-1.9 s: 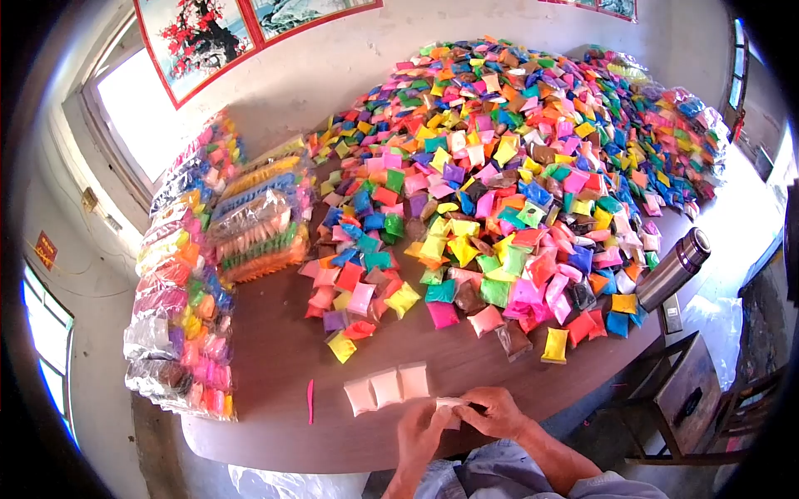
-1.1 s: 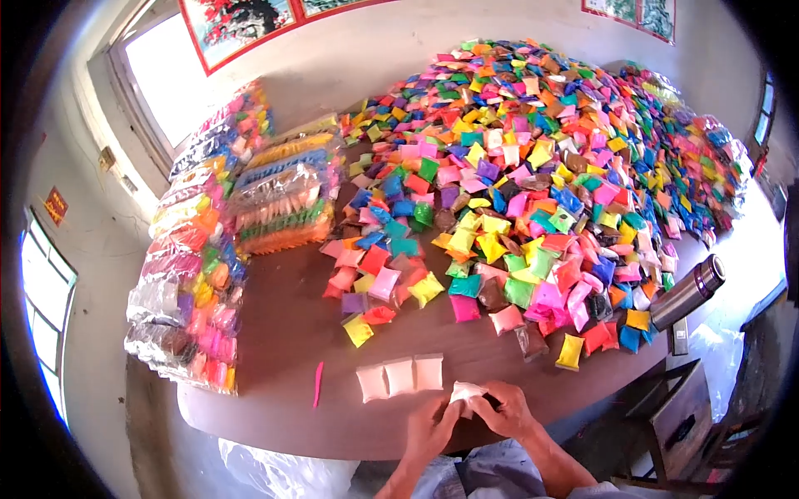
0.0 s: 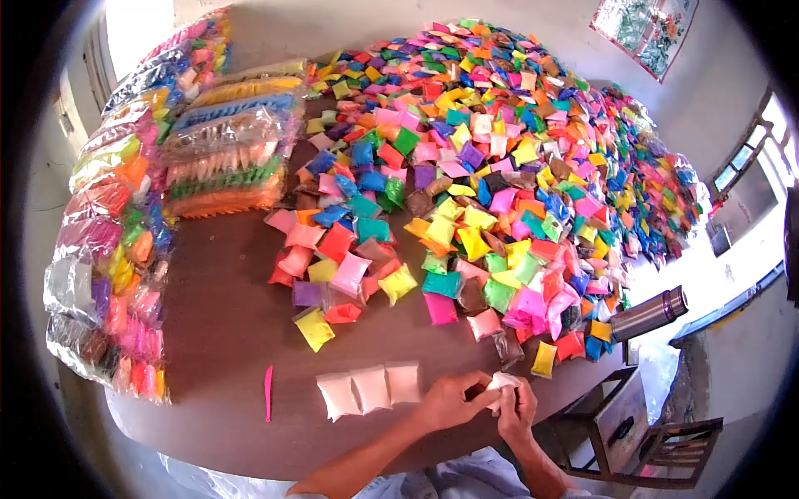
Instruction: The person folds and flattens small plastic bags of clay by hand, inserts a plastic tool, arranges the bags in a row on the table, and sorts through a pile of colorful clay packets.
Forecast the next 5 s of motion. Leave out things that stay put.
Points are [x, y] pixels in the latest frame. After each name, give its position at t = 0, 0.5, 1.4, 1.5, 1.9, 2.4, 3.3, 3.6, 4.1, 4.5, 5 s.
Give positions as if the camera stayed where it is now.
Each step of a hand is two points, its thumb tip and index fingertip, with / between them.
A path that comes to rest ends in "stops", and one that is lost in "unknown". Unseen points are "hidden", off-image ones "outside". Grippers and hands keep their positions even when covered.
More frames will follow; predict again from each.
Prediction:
small pale pink clay bag: [502, 390] [494, 395] [489, 401] [488, 402] [485, 390] [486, 388] [496, 379] [496, 380] [495, 385] [495, 389] [493, 397]
left hand: [496, 393]/[490, 383] [493, 389]/[490, 385] [488, 388]/[485, 382] [488, 387]/[486, 383] [477, 377]/[475, 377] [488, 383]/[481, 379] [496, 392]/[478, 389] [496, 391]/[481, 387] stops
right hand: [506, 387]/[497, 383] [499, 391]/[492, 386] [496, 394]/[493, 392] [495, 394]/[492, 393] [491, 398]/[490, 393] [491, 395]/[492, 385] [501, 388]/[497, 381] stops

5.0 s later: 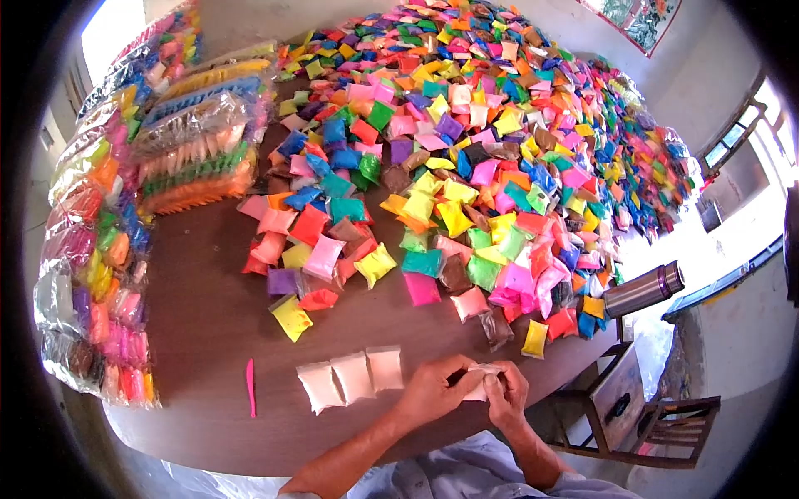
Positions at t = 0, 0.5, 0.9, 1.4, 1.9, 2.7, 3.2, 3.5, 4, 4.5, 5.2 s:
left hand: [478, 374]/[475, 370] [478, 373]/[475, 369] [474, 373]/[473, 373] [469, 375]/[468, 385] [456, 374]/[460, 378] [486, 391]/[475, 380] [486, 392]/[477, 382] [482, 390]/[472, 382] [479, 388]/[469, 385] [472, 386]/[463, 386] [464, 383]/[460, 384]

